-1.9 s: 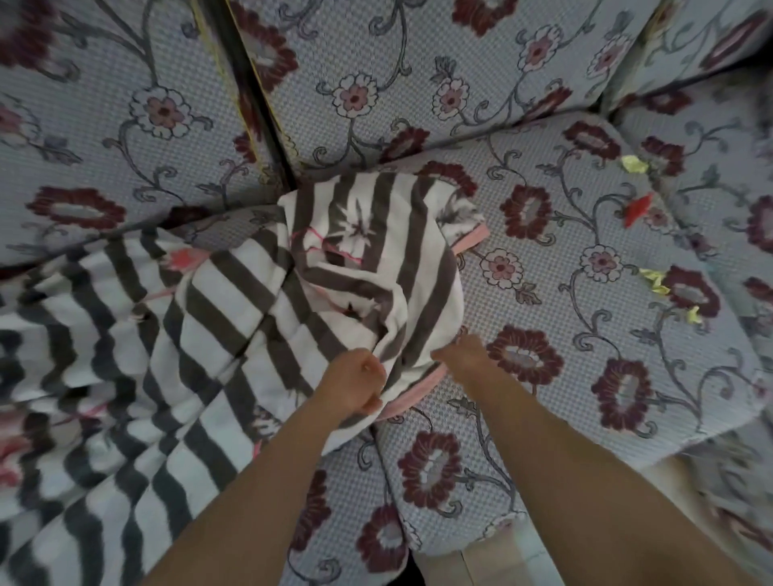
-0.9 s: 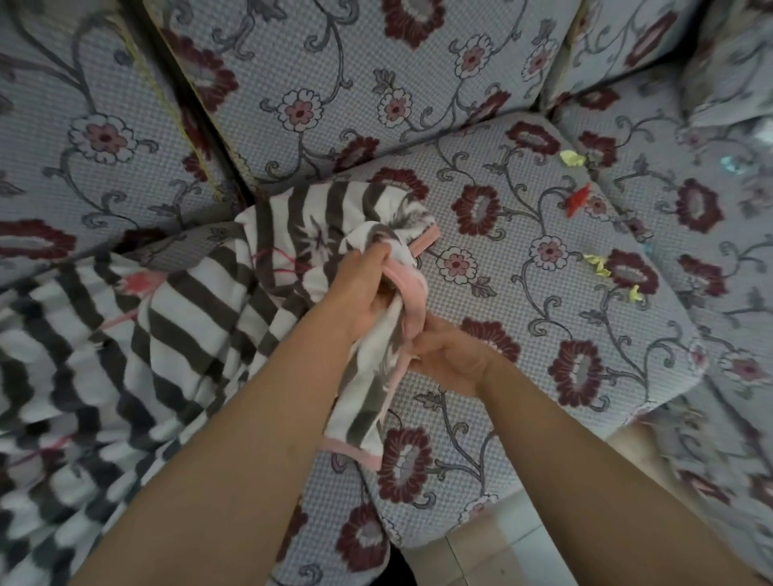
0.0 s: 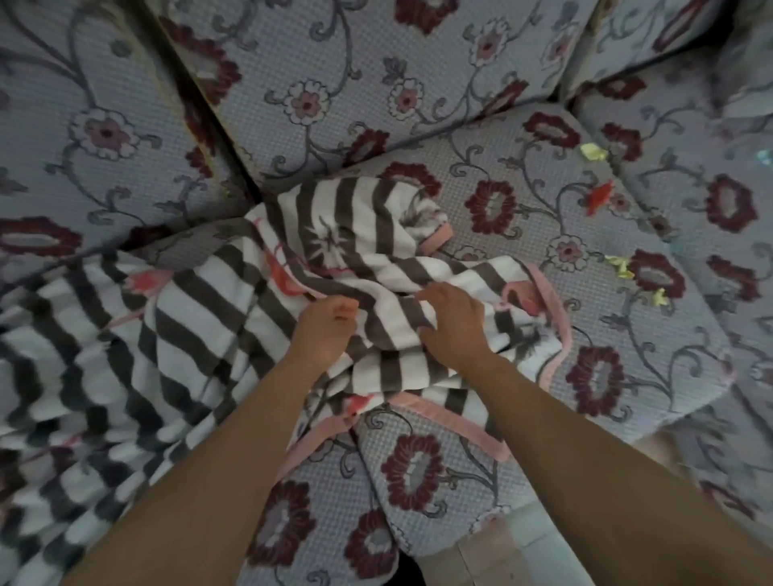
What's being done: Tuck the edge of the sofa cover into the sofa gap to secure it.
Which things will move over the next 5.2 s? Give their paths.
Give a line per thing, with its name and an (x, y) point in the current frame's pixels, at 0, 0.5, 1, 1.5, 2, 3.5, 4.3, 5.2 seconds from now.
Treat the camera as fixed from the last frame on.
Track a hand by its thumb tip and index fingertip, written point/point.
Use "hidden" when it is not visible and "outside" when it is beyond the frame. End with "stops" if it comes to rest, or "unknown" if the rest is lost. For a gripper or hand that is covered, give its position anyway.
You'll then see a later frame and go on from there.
striped flamingo sofa cover: (181, 350) (103, 397) (111, 443) (131, 465) (140, 468) (135, 423) (9, 473) outside
left hand: (348, 321)/(356, 311) (196, 416)/(171, 390) (210, 466)/(209, 467) (105, 394)/(113, 364) (122, 398)/(131, 360) (84, 297)/(84, 267) outside outside
right hand: (420, 324)/(418, 290) (240, 394)/(229, 366) (254, 470)/(263, 460) (216, 392)/(213, 385) (214, 349)/(220, 328) (253, 253)/(252, 222) (56, 311)/(53, 303) (34, 256)/(41, 243)

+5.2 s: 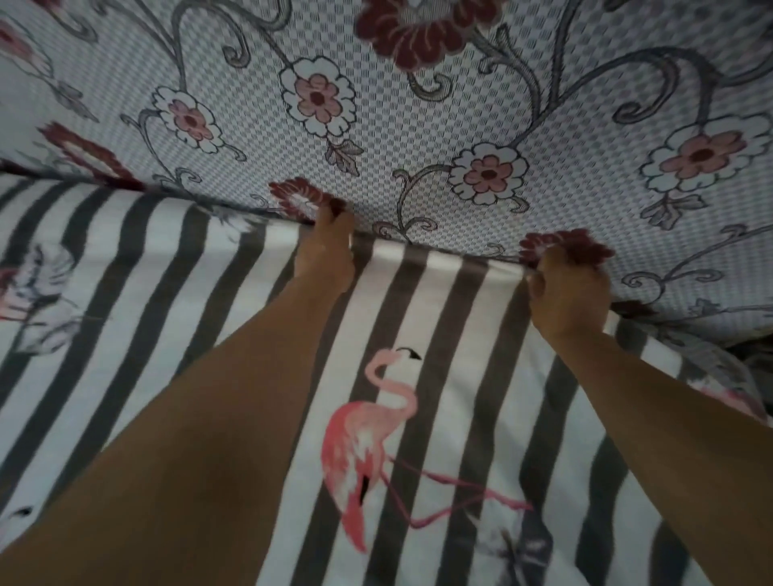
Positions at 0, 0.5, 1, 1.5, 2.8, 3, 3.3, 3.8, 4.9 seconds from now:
striped flamingo sofa cover: (374, 435) (342, 467) (341, 410) (341, 410) (178, 359) (190, 360) (415, 437) (415, 437) (558, 508)
left hand: (344, 250)/(348, 224) (369, 308)/(365, 268) (217, 390)/(227, 338) (50, 268)/(74, 240) (99, 205)/(106, 201) (103, 215)/(107, 198) (243, 264)/(270, 251) (498, 330)/(518, 307) (607, 347)/(661, 352)
right hand: (540, 275)/(553, 265) (496, 311)/(508, 283) (384, 382)/(387, 348) (244, 277)/(258, 269) (221, 238)/(261, 244) (244, 254)/(260, 236) (360, 283)/(371, 277) (605, 350)/(595, 343) (627, 391)/(601, 389)

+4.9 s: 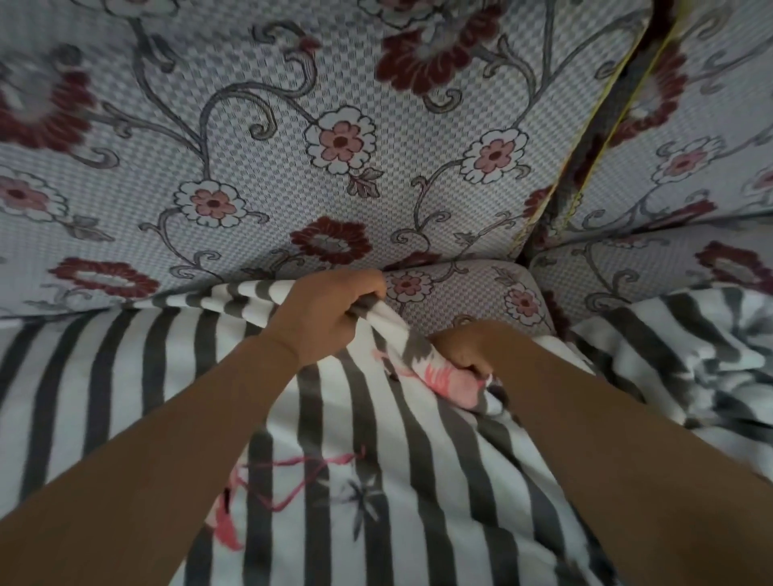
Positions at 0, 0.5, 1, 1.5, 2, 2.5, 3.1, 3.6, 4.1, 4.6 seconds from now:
striped flamingo sofa cover: (356, 447) (346, 450) (363, 450) (427, 421) (408, 407) (413, 392) (377, 405) (342, 403) (291, 417) (254, 412)
left hand: (342, 310)/(377, 299) (345, 311)/(359, 294) (373, 278)/(375, 273) (384, 266)/(384, 257) (375, 255)/(378, 246) (392, 233)/(387, 236) (337, 304)/(325, 284) (284, 304)/(266, 285) (216, 310)/(201, 291) (192, 315)/(181, 300)
right hand: (409, 331)/(401, 335) (403, 340)/(403, 339) (441, 345)/(483, 371) (584, 272)/(590, 239) (492, 276)/(498, 276) (527, 241)/(530, 250) (417, 284)/(418, 267) (346, 297)/(346, 272) (296, 303)/(306, 282) (271, 300)/(288, 289)

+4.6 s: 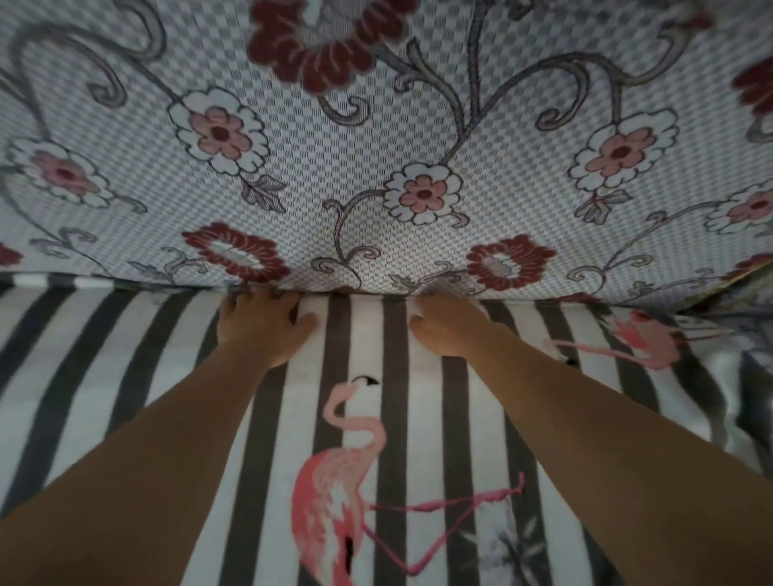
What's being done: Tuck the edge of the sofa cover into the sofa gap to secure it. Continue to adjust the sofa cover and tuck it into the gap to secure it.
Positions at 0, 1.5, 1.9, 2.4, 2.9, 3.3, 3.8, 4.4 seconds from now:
striped flamingo sofa cover: (374, 447) outside outside outside outside outside (358, 395) (358, 395)
left hand: (316, 316)/(297, 295) outside outside outside outside outside outside outside
right hand: (412, 316)/(421, 306) outside outside outside outside outside outside outside

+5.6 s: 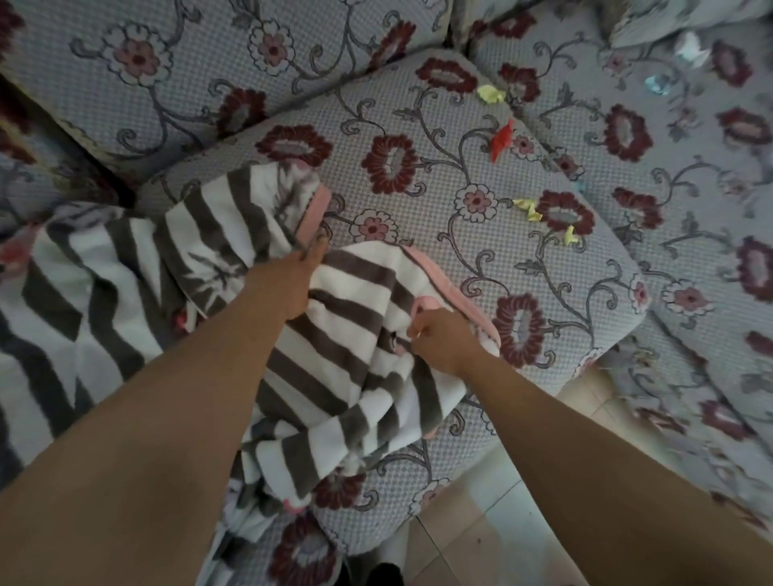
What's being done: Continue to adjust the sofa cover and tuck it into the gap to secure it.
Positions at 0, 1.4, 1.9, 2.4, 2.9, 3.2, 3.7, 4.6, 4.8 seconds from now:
striped flamingo sofa cover: (290, 350) (421, 262) (365, 269) (329, 311) (277, 332) (272, 399) (170, 366) (322, 365) (325, 373)
left hand: (307, 291)/(324, 235) (453, 74)/(455, 64) (373, 143)/(375, 120) (306, 217)/(279, 185) (279, 271)/(269, 238) (295, 312)/(293, 286) (352, 251)/(351, 249) (367, 277)/(380, 248) (351, 302)/(371, 263)
right hand: (410, 341)/(409, 335) (552, 282)/(552, 275) (470, 173)/(478, 163) (406, 164)/(425, 144) (451, 195)/(430, 182) (423, 293)/(414, 269) (348, 373)/(349, 342) (472, 322)/(473, 321) (467, 299)/(466, 297)

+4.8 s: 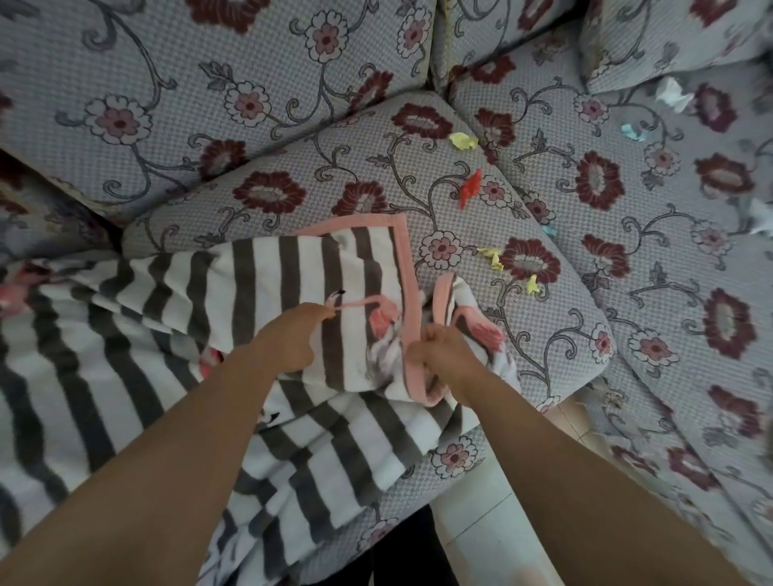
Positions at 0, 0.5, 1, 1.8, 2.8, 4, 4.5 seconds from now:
striped flamingo sofa cover: (272, 423) (216, 414) (155, 431) (291, 290) (294, 241) (221, 288) (241, 280)
left hand: (306, 351)/(330, 312) (258, 287)/(253, 271) (181, 206)/(177, 193) (257, 183)/(249, 164) (222, 127)/(217, 120) (305, 226)/(295, 208) (328, 239)/(326, 238)
right hand: (410, 357)/(410, 354) (452, 261)/(446, 212) (485, 154)/(514, 136) (394, 124)/(393, 126) (391, 74)/(383, 78) (375, 143)/(407, 136) (439, 177)/(454, 182)

